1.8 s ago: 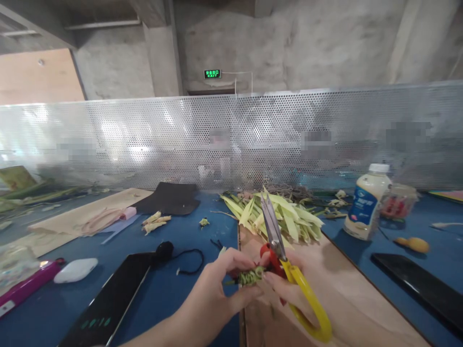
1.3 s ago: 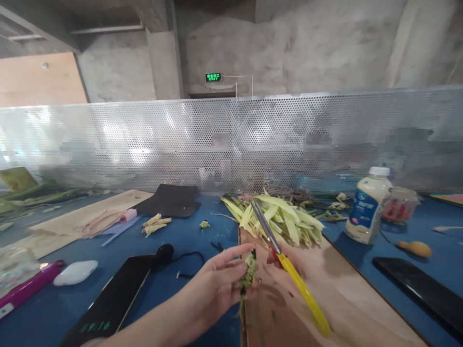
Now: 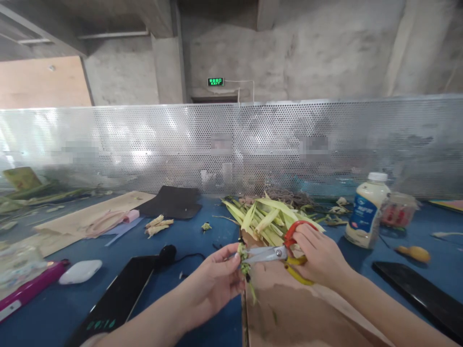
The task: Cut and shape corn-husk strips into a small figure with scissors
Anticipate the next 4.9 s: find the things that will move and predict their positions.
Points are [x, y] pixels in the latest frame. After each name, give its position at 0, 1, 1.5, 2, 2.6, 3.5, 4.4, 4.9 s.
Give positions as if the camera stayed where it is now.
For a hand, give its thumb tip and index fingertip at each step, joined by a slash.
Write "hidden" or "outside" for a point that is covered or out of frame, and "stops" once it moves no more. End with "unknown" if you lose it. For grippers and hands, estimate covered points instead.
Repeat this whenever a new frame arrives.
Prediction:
scissors with red and yellow handles: [284, 254] [282, 256] [281, 260] [281, 260] [282, 262] stops
woven corn-husk figure with black tips: [244, 261] [246, 264] [248, 265] [249, 269] [250, 273] [251, 279] stops
left hand: [242, 258]/[242, 251] [242, 263]/[237, 250] [247, 266]/[246, 254] [250, 272]/[248, 260] [250, 276]/[248, 264] [251, 280]/[249, 269] [250, 275]/[247, 265] [251, 279]/[246, 271]
right hand: [292, 247]/[292, 245] [289, 251]/[290, 251] [292, 256]/[289, 254] [293, 258]/[289, 255] [292, 255]/[288, 253] [294, 256]/[290, 255] [296, 254]/[291, 256] [293, 257]/[289, 255]

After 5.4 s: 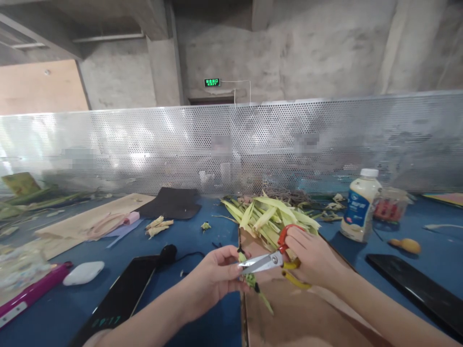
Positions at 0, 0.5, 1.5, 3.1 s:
scissors with red and yellow handles: [279, 258] [278, 259] [291, 235] [280, 249]
woven corn-husk figure with black tips: [247, 271] [246, 269] [242, 254] [200, 226]
left hand: [246, 271]/[243, 262] [244, 267]/[241, 259] [239, 250]/[246, 245] [202, 221]/[198, 224]
right hand: [289, 249]/[285, 249] [287, 250]/[283, 248] [283, 237]/[288, 231] [280, 253]/[285, 255]

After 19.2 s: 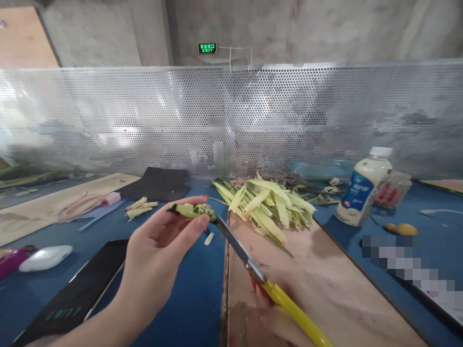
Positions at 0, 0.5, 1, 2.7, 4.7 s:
scissors with red and yellow handles: hidden hidden [267, 259] [296, 289] hidden
woven corn-husk figure with black tips: [194, 211] [196, 211] [212, 227] [222, 243] [215, 238]
left hand: [202, 220]/[198, 205] [202, 217]/[200, 206] [221, 231]/[219, 227] [225, 229]/[229, 226] [218, 231]/[222, 227]

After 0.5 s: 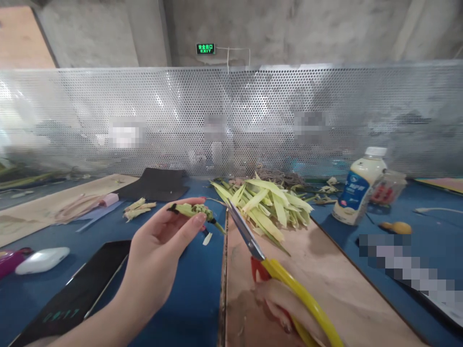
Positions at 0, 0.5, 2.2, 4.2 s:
scissors with red and yellow handles: hidden [264, 258] [292, 287] hidden
woven corn-husk figure with black tips: [193, 211] [209, 227] [220, 243] [213, 238]
left hand: [199, 217]/[197, 207] [218, 231]/[217, 226] [223, 229]/[227, 226] [216, 231]/[220, 227]

